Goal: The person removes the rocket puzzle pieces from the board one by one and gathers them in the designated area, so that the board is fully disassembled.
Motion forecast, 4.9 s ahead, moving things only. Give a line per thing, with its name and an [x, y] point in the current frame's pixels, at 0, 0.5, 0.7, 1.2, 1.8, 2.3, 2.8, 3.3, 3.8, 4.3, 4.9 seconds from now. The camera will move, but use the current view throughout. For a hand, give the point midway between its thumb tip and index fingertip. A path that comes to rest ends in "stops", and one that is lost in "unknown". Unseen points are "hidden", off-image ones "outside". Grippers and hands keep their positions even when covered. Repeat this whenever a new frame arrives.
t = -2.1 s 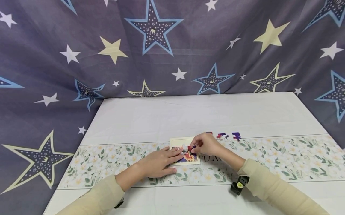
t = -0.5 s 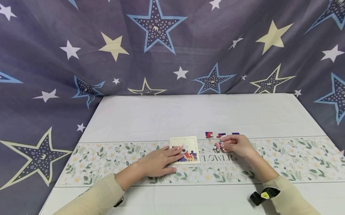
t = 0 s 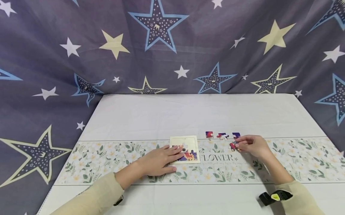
red and purple puzzle piece: [233, 146] [240, 146] stops
right hand: [231, 143] [239, 144] [238, 144] [238, 143] [239, 144] [239, 144] [231, 136] [200, 137] [183, 146] [181, 146] [180, 144]

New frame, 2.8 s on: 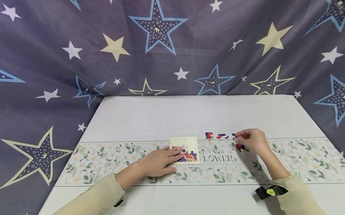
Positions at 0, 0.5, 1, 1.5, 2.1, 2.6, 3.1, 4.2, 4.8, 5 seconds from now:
white astronaut puzzle piece: [184, 149] [184, 149] [184, 149] [184, 149] [184, 149] [184, 149] [184, 149] [185, 149] [197, 143] [201, 144]
right hand: [231, 137] [200, 138] [183, 147] [181, 147] [180, 145] [180, 146] [180, 145] [182, 144] [194, 138] [199, 140]

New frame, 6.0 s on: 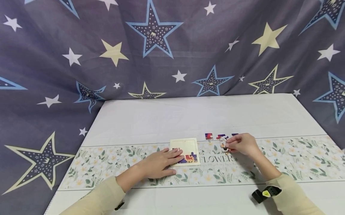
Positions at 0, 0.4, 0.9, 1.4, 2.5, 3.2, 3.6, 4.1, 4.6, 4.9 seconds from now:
right hand: [222, 144] [222, 145] [223, 144] [208, 141] [181, 153] [177, 151] [176, 149] stops

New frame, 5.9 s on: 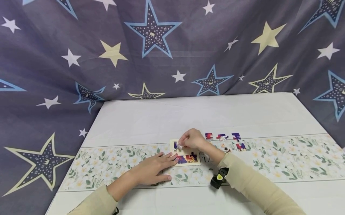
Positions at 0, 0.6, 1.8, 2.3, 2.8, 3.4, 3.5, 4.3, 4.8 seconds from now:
purple and white puzzle piece: [177, 145] [187, 144] [209, 145] stops
right hand: [176, 144] [185, 141] [207, 142] [208, 142] [198, 147] [190, 154] [190, 153] [187, 153] [186, 154]

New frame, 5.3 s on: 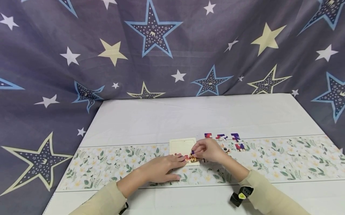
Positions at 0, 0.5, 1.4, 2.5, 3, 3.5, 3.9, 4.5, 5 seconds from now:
orange and purple puzzle piece: [194, 157] [207, 156] [243, 157] stops
right hand: [190, 153] [203, 152] [239, 154] [222, 143] [191, 148] [183, 158] stops

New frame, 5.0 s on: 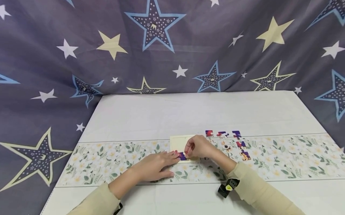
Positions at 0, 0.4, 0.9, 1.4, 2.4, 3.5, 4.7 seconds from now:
purple and coral puzzle piece: [183, 156] [183, 156] [186, 155] [199, 155] [229, 156] stops
right hand: [183, 155] [182, 154] [184, 153] [197, 152] [226, 154] [218, 152] [178, 155]

